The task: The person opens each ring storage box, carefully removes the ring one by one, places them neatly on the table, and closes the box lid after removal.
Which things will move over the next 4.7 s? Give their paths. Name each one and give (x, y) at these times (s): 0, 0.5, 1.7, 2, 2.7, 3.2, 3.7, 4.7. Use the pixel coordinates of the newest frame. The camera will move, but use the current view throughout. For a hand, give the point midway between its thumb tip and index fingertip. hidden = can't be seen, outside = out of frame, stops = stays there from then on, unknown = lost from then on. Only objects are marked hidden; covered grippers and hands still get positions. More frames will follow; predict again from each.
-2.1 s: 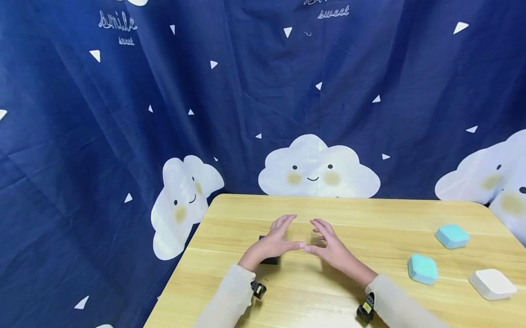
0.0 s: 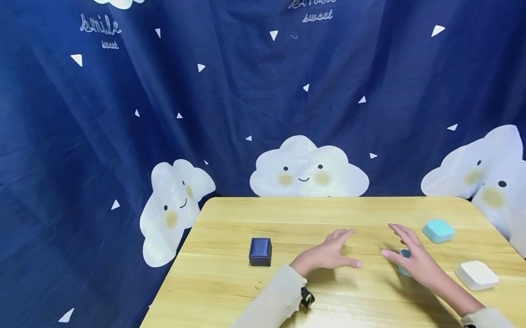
small turquoise ring box: (405, 261) (405, 261) (405, 261) (405, 261) (412, 262) (413, 262) (411, 262) (395, 261)
left hand: (360, 248) (370, 251) (398, 266) (402, 264) (405, 267) (406, 264) (404, 264) (388, 265)
right hand: (386, 237) (408, 242) (425, 258) (423, 260) (419, 261) (418, 262) (416, 262) (397, 262)

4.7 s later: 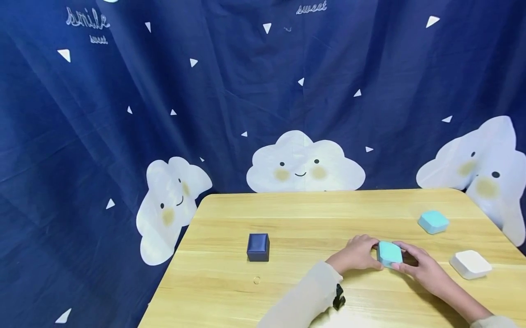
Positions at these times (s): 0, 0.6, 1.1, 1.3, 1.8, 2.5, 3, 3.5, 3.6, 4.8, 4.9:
small turquoise ring box: (390, 254) (372, 253) (360, 250) (354, 250) (343, 249) (326, 247) (318, 247) (311, 247) (310, 247) (304, 245) (305, 246)
left hand: (384, 257) (366, 256) (354, 254) (349, 253) (338, 253) (323, 252) (313, 252) (307, 252) (306, 252) (299, 250) (299, 250)
right hand: (393, 255) (375, 254) (362, 251) (356, 250) (344, 249) (328, 247) (319, 247) (311, 248) (311, 248) (305, 245) (305, 246)

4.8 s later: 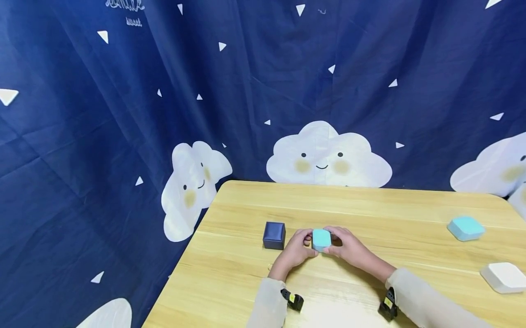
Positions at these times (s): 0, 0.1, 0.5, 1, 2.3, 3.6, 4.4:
right hand: (322, 240) (322, 240) (323, 240) (321, 239) (325, 232) (327, 225) (324, 241)

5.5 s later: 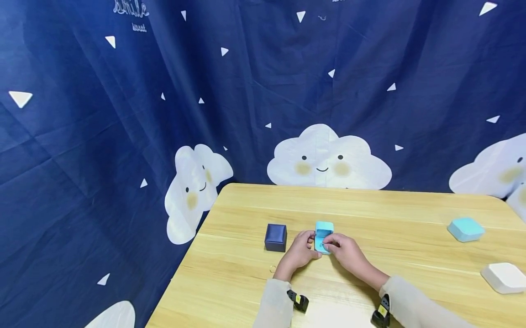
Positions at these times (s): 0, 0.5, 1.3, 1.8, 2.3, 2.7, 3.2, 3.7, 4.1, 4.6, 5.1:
thin metal ring: (323, 244) (324, 244) (325, 241) (326, 246) (327, 261) (324, 271) (323, 277) stops
right hand: (324, 246) (325, 246) (325, 242) (326, 247) (326, 262) (323, 269) (322, 277) (321, 278) (321, 278) (322, 261) (327, 231)

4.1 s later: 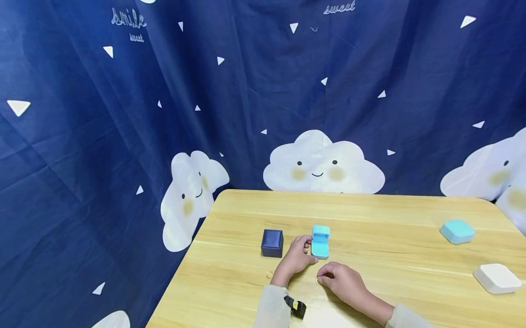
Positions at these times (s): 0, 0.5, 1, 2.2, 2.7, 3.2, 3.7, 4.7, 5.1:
right hand: (317, 282) (317, 265) (322, 234) (324, 228) (323, 230) (322, 232) (323, 235) (321, 245) (320, 246)

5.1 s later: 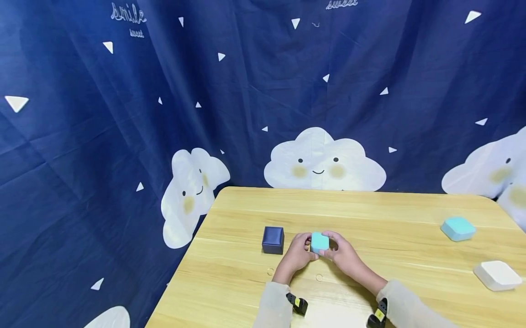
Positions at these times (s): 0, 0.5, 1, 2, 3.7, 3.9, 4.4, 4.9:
left hand: (316, 247) (316, 245) (315, 237) (348, 223) (476, 260) (480, 259) (492, 263) (497, 268)
right hand: (321, 243) (321, 243) (321, 241) (367, 228) (491, 255) (503, 261) (502, 270) (504, 274)

